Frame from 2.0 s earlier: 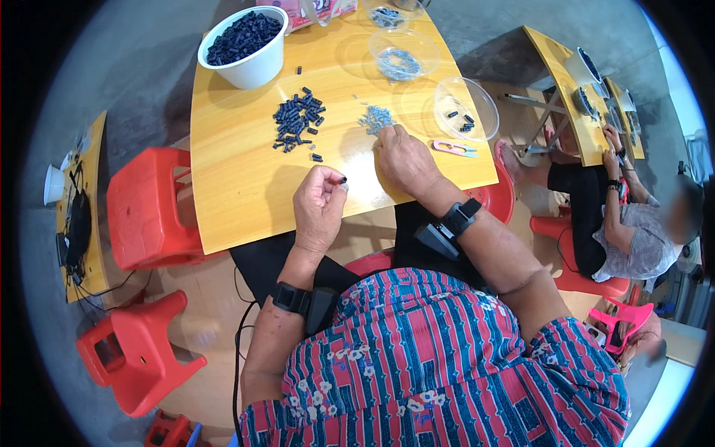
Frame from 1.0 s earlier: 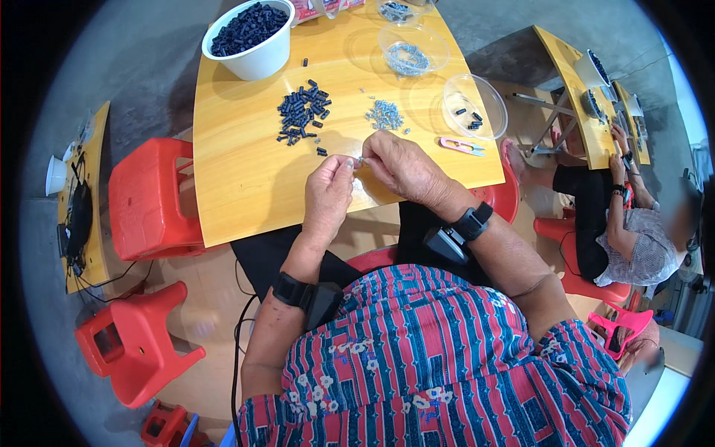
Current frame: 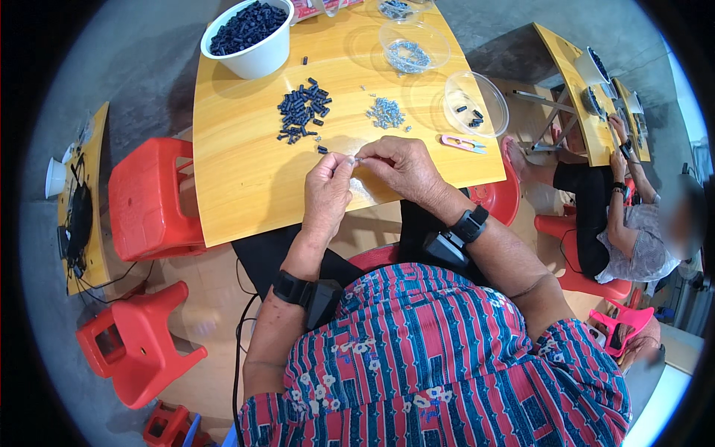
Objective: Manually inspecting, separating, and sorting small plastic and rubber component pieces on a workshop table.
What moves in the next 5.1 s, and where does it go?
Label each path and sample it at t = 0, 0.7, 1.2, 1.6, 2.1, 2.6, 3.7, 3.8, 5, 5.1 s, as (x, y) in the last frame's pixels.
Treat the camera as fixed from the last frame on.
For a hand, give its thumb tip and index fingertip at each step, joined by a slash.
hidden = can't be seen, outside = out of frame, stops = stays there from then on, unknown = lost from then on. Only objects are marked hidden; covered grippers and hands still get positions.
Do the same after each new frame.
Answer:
tiny gray insert: (356, 160) (358, 160) (359, 160) (357, 160) (356, 161) (357, 162) (360, 161) (360, 161) (364, 154) (371, 149)

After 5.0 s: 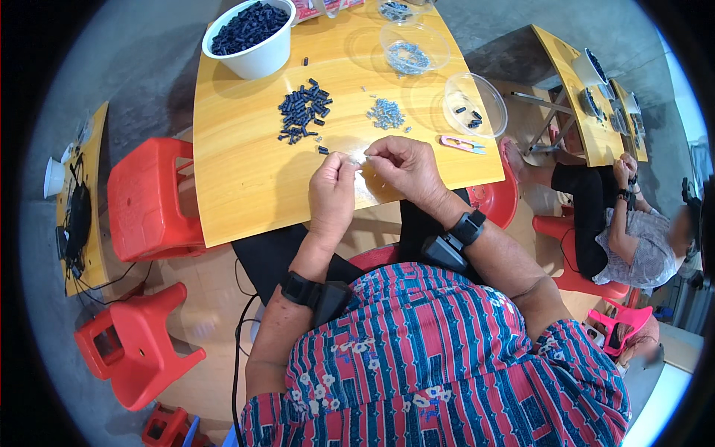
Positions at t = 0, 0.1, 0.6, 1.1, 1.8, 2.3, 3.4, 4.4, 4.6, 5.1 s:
small black plastic shell: hidden hidden (361, 165) (359, 169) (356, 174) (357, 176) (353, 172) (328, 176) stops
left hand: (350, 161)/(356, 172) (360, 160)/(358, 166) (364, 170)/(359, 163) (336, 173)/(341, 148) (353, 181)/(350, 158) (354, 182)/(349, 160) (346, 175)/(341, 160) (329, 181)/(324, 180) stops
right hand: (372, 160)/(371, 158) (378, 155)/(376, 151) (379, 154)/(378, 151) (380, 151)/(379, 150) (369, 171)/(367, 167) (373, 177)/(365, 168) (357, 184)/(358, 166) (338, 151)/(333, 147) (331, 154)/(329, 152) (337, 163)/(340, 158)

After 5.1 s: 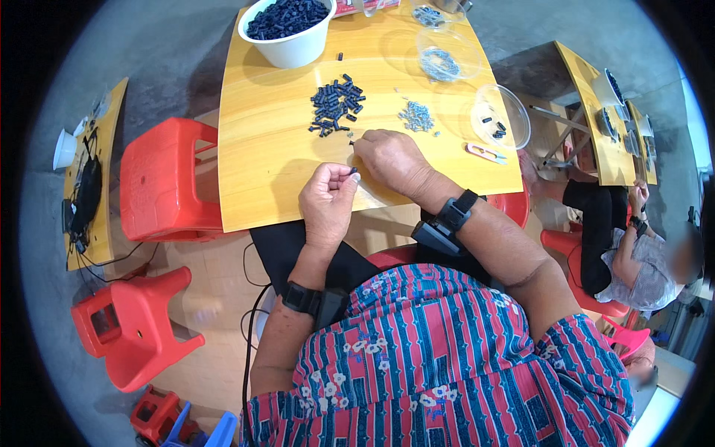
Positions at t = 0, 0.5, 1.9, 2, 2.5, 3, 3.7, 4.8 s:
small black plastic shell: (354, 171) (353, 167) (381, 172) (381, 172) (377, 171) (377, 169) (379, 177) (381, 177)
left hand: (356, 177)/(349, 174) (355, 172)/(350, 169) (381, 179)/(379, 175) (380, 179)/(378, 176) (378, 179)/(377, 177) (372, 173)/(374, 173) (377, 180)/(380, 176) (401, 185)/(384, 148)
right hand: (365, 159)/(368, 155) (367, 163)/(368, 156) (389, 167)/(381, 160) (389, 167)/(380, 159) (384, 172)/(375, 164) (378, 189)/(372, 162) (384, 168)/(376, 168) (380, 189)/(377, 166)

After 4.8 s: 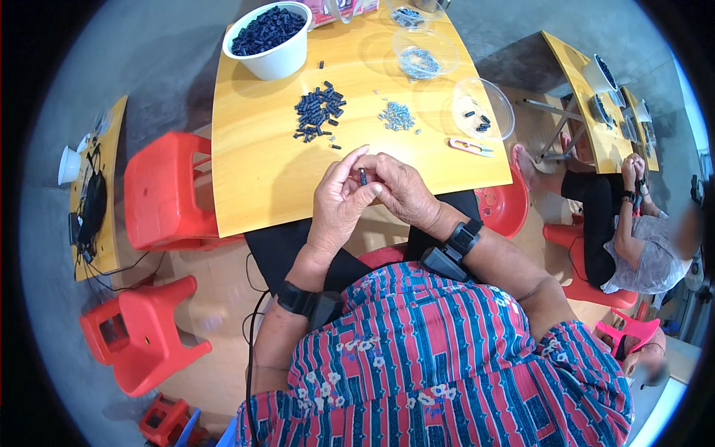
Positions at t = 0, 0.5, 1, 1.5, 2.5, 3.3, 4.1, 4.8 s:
left hand: (382, 184)/(365, 149) (380, 188)/(370, 163) (381, 187)/(370, 165) (359, 183)/(351, 147) (337, 181)/(331, 177) (336, 180)/(331, 177) (344, 177)/(356, 186) (360, 187)/(356, 183)
right hand: (364, 190)/(359, 167) (361, 192)/(355, 171) (360, 191)/(355, 171) (429, 123)/(434, 105) (356, 133)/(349, 131) (350, 129)/(353, 121) (367, 187)/(364, 178) (367, 184)/(360, 178)

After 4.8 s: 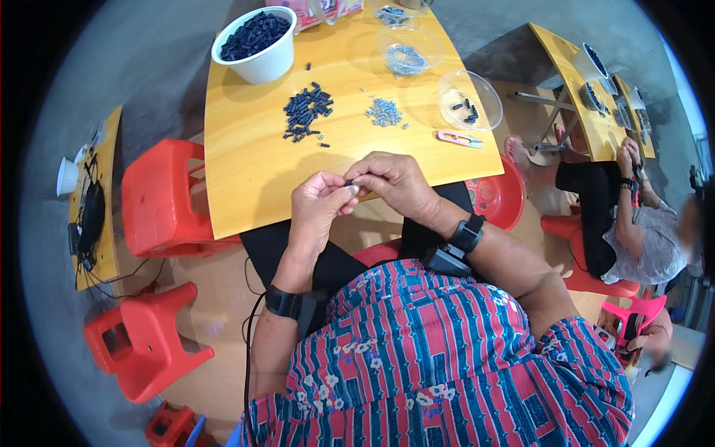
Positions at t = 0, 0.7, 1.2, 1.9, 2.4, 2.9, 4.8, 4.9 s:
small black plastic shell: (349, 182) (335, 170) (335, 171) (338, 170) (342, 172) (344, 173) hidden hidden
tiny gray insert: hidden hidden hidden (369, 152) (350, 166) (348, 170) hidden hidden
left hand: (351, 185)/(346, 182) (336, 175)/(332, 175) (338, 175)/(333, 173) (341, 175)/(336, 172) (344, 178)/(339, 172) (344, 179)/(340, 174) (324, 167)/(330, 169) (323, 166)/(330, 168)
right hand: (357, 181)/(350, 176) (407, 149)/(407, 146) (375, 162)/(371, 160) (372, 155)/(372, 148) (355, 168)/(353, 156) (351, 170)/(345, 157) (335, 176)/(331, 160) (335, 176)/(332, 159)

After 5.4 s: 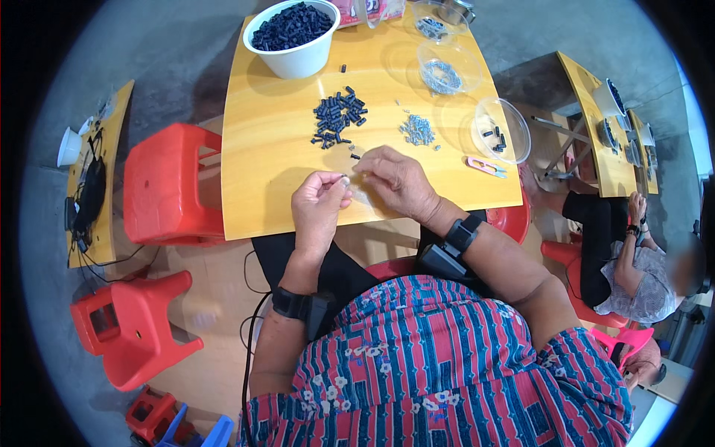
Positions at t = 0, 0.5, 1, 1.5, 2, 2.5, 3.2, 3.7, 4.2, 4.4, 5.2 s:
small black plastic shell: (344, 177) (351, 181) (343, 179) (347, 179) (365, 183) stops
small black plastic shell: (355, 156) (356, 153) (356, 150) (365, 165) (374, 181) (372, 183) (369, 182) stops
left hand: (344, 179)/(344, 179) (352, 185)/(348, 184) (345, 182)/(343, 182) (349, 184)/(347, 181) (365, 190)/(363, 184) (364, 191)/(363, 183) (364, 190)/(361, 186) (360, 187)/(359, 183) (355, 183)/(352, 176) (359, 185)/(359, 178) (360, 189)/(360, 185)
right hand: (369, 179)/(361, 167) (357, 170)/(361, 164) (366, 149)/(360, 144) (375, 170)/(378, 164) (379, 183)/(376, 174) (377, 184)/(375, 176) (378, 181)/(377, 172) (369, 181)/(368, 173) (373, 177)/(369, 170) (372, 177)/(366, 174) (370, 190)/(367, 179)

